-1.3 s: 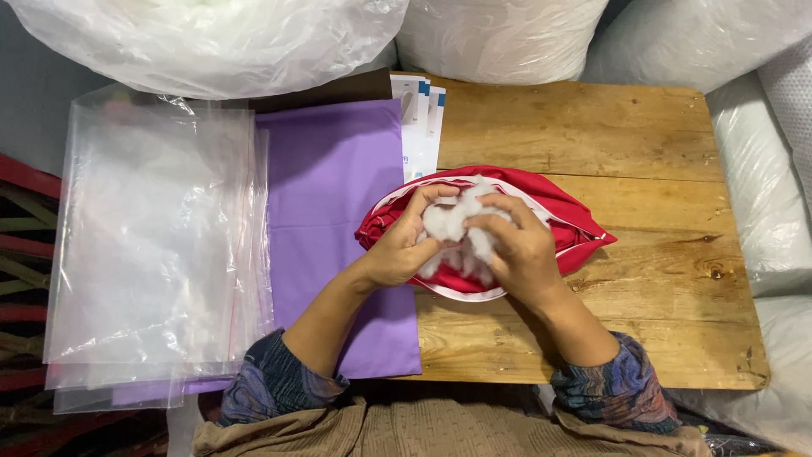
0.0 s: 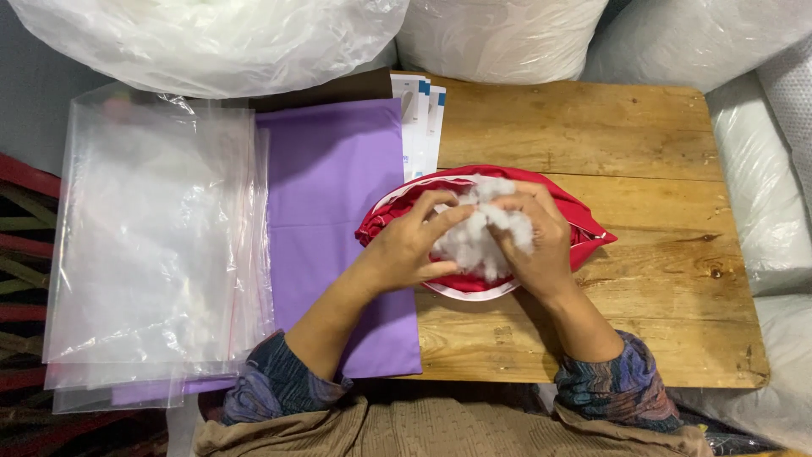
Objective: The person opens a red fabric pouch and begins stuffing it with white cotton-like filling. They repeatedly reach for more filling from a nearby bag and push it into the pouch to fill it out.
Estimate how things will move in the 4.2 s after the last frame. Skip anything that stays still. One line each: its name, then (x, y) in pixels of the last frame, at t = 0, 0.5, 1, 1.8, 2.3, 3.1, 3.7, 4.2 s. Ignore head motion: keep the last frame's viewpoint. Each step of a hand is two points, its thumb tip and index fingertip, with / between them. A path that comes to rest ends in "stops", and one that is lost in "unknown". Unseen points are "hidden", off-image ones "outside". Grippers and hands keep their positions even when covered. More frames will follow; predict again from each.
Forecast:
left hand: (456, 271)/(473, 211) (413, 215)/(431, 204) (465, 287)/(481, 212) (455, 274)/(483, 217) (442, 244)/(448, 223) (457, 256)/(466, 212) (474, 256)/(457, 234) (475, 253)/(461, 234)
right hand: (485, 214)/(492, 209) (523, 196)/(532, 189) (470, 262)/(465, 223) (472, 253)/(471, 222) (464, 252)/(457, 220) (515, 240)/(503, 194) (532, 201)/(542, 183) (487, 237)/(474, 228)

